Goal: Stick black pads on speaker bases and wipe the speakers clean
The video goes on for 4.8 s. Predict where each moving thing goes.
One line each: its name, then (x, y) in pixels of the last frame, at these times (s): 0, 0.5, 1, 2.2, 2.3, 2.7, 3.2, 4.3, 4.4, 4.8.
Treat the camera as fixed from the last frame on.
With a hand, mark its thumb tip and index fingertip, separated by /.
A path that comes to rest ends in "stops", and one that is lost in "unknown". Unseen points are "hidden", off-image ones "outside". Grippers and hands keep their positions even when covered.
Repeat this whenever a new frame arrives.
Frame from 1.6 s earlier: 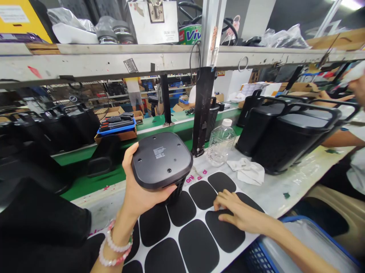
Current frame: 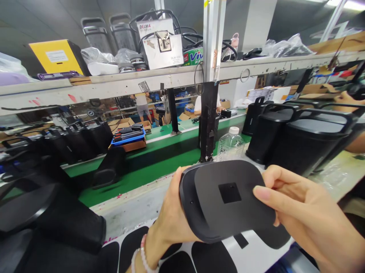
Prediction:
black pad with square cutout: (233, 196) (224, 201) (222, 201) (221, 202) stops
left hand: (224, 244)/(188, 169) (226, 243)/(189, 171) (225, 244)/(188, 169) (229, 246)/(191, 170) (228, 247)/(189, 170) (225, 247)/(188, 170) (221, 249)/(181, 172) (223, 248)/(182, 170) (225, 249)/(184, 170) (226, 249)/(186, 171)
right hand: (249, 200)/(265, 192) (240, 202)/(257, 201) (235, 203)/(253, 198) (235, 205)/(252, 197) (234, 205)/(252, 197) (231, 198)/(252, 196) (231, 200)/(253, 198) (230, 201)/(249, 196) stops

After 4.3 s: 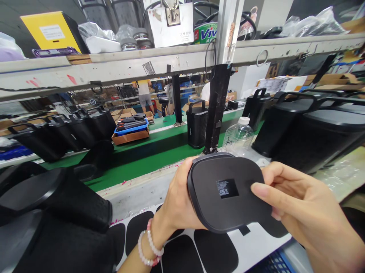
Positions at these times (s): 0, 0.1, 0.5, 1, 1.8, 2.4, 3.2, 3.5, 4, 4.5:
black speaker with carry handle: (209, 192) (209, 192) (209, 192) (206, 191) (207, 192) (207, 191) (207, 192) (208, 192) (216, 192) (207, 182)
black pad with square cutout: (229, 191) (229, 191) (228, 191) (239, 182) (229, 191) (227, 191) (226, 190) (225, 190) (221, 190) (210, 179)
left hand: (231, 236)/(191, 158) (233, 237)/(194, 158) (235, 237)/(197, 158) (225, 233)/(186, 157) (227, 239)/(187, 159) (229, 238)/(191, 158) (229, 237)/(188, 161) (228, 234)/(189, 160) (224, 229)/(187, 158) (212, 209)/(178, 152)
right hand: (245, 191)/(264, 187) (246, 193)/(265, 189) (245, 191)/(264, 189) (260, 180)/(279, 185) (245, 194)/(265, 189) (242, 192)/(265, 190) (240, 188)/(265, 189) (242, 187)/(260, 188) (236, 171)/(253, 185) (220, 174)/(209, 144)

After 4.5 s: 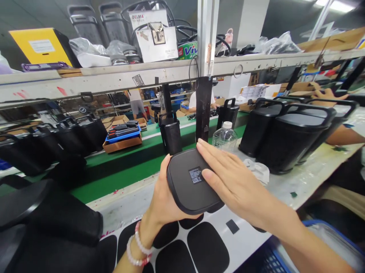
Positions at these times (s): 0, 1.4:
black pad with square cutout: (196, 179) (190, 183)
left hand: (201, 209)/(166, 156) (191, 221)/(161, 155)
right hand: (203, 174)/(194, 147) (195, 201)/(189, 157)

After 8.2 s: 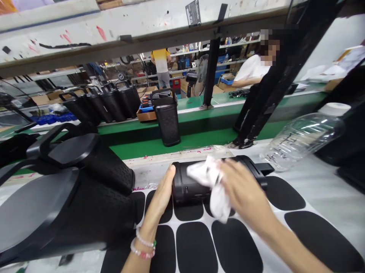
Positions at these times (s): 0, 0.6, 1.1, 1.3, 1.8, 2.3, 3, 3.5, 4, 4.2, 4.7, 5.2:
black speaker with carry handle: (218, 180) (215, 180) (217, 181) (217, 180) (218, 181) (217, 181) (218, 181) (218, 181) (217, 175) (213, 172) (208, 169) (208, 158)
white wiping cloth: (212, 184) (226, 173) (228, 175) (227, 174) (228, 175) (228, 175) (229, 174) (227, 173) (332, 149) (311, 162) (242, 164) (301, 205)
left hand: (173, 168)/(177, 166) (179, 177)/(172, 163) (179, 184)/(170, 168) (181, 182)/(168, 165) (180, 182)/(167, 166) (179, 183)/(172, 165) (177, 181)/(175, 165) (175, 190)/(177, 166) (178, 162)/(181, 160) (178, 157)/(181, 158) (178, 154)/(182, 157) (215, 156)/(201, 144)
right hand: (224, 184)/(217, 171) (230, 164)/(227, 156) (232, 166)/(229, 157) (233, 166)/(229, 157) (233, 167)/(230, 158) (232, 166)/(230, 157) (232, 166)/(230, 157) (232, 163)/(228, 156) (341, 135)/(342, 141) (312, 149)/(314, 149) (245, 175)/(240, 164) (317, 194)/(308, 203)

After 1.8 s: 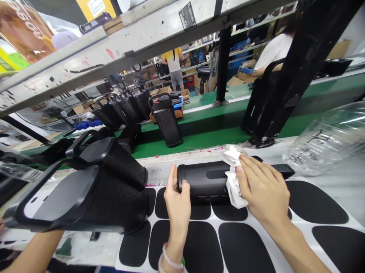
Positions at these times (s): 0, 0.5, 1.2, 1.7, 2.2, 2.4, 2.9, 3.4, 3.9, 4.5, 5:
black speaker with carry handle: (224, 182) (224, 183) (224, 182) (224, 182) (224, 176) (221, 172) (216, 169) (215, 158) (215, 158) (213, 166) (212, 166)
white wiping cloth: (234, 176) (235, 176) (235, 175) (234, 174) outside (343, 166) (253, 166) (330, 217) (345, 214) (270, 190) (316, 215)
left hand: (185, 181)/(174, 166) (184, 182)/(178, 165) (182, 180)/(181, 164) (179, 188)/(182, 165) (184, 161)/(187, 160) (184, 156)/(188, 157) (185, 154)/(189, 156) (222, 156)/(209, 143) (231, 167)/(215, 141) (234, 177)/(226, 147) (231, 175)/(225, 147)
right hand: (240, 168)/(237, 158) (240, 168)/(238, 158) (239, 167)/(238, 157) (239, 164)/(236, 156) outside (344, 150)/(349, 149) (255, 177)/(251, 165) (353, 205)/(341, 216) outside/(347, 202) (296, 179)/(282, 181) outside/(332, 185)

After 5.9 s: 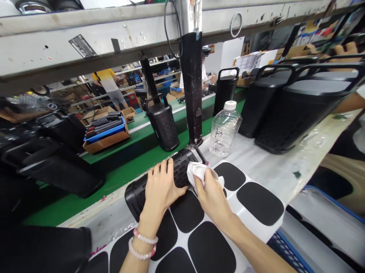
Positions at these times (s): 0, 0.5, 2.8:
black speaker with carry handle: (165, 181) (165, 180) (180, 166)
white wiping cloth: (201, 175) (202, 185) hidden
left hand: (182, 183)/(171, 159) (182, 184)/(172, 160) (158, 122)/(153, 128)

